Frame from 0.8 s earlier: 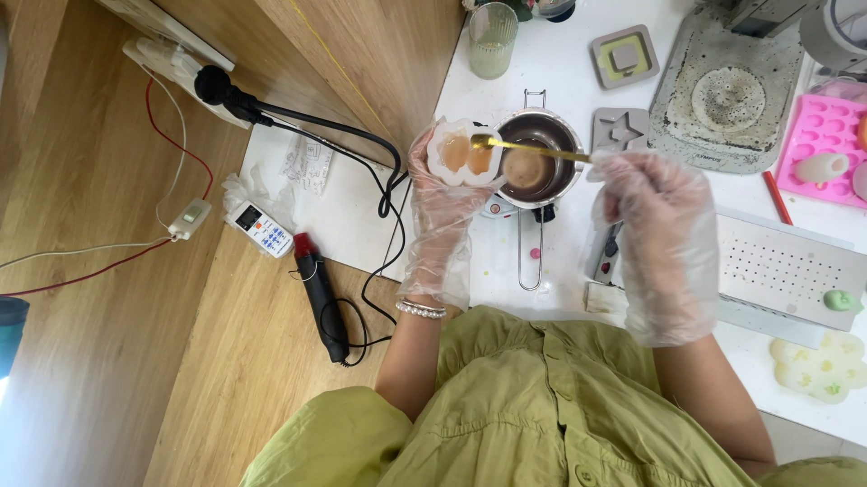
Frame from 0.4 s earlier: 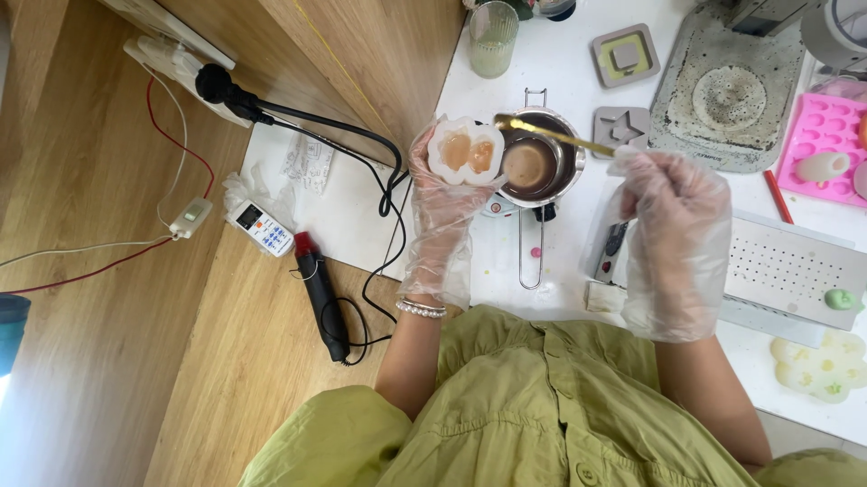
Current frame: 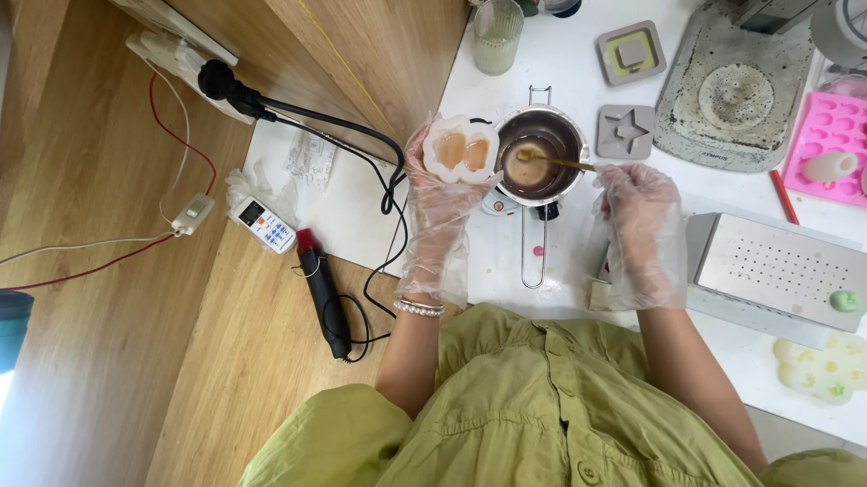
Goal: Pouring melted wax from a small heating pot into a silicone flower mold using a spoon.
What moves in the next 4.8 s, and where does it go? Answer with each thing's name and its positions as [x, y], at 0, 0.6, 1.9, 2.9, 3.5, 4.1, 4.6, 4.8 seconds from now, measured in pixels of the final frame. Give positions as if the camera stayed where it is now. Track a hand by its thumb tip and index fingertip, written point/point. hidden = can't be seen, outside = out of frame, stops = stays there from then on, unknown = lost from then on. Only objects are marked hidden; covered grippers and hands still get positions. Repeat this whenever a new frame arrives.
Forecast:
white silicone flower mold: [461, 150] [463, 156] [476, 164] [490, 153] [474, 156] [466, 156] [479, 156] [477, 156]
gold spoon: [557, 161] [570, 148] [551, 167] [559, 157] [562, 163] [568, 151] [550, 157] [582, 148]
left hand: [503, 176]/[432, 128] [506, 181]/[435, 135] [520, 195]/[450, 137] [531, 181]/[463, 124] [514, 182]/[446, 131] [505, 182]/[437, 133] [520, 186]/[452, 129] [519, 188]/[452, 129]
right hand: [606, 165]/[598, 184] [644, 162]/[633, 171] [599, 170]/[590, 188] [630, 184]/[618, 181] [613, 167]/[606, 183] [643, 168]/[628, 172] [624, 182]/[613, 180] [654, 175]/[642, 181]

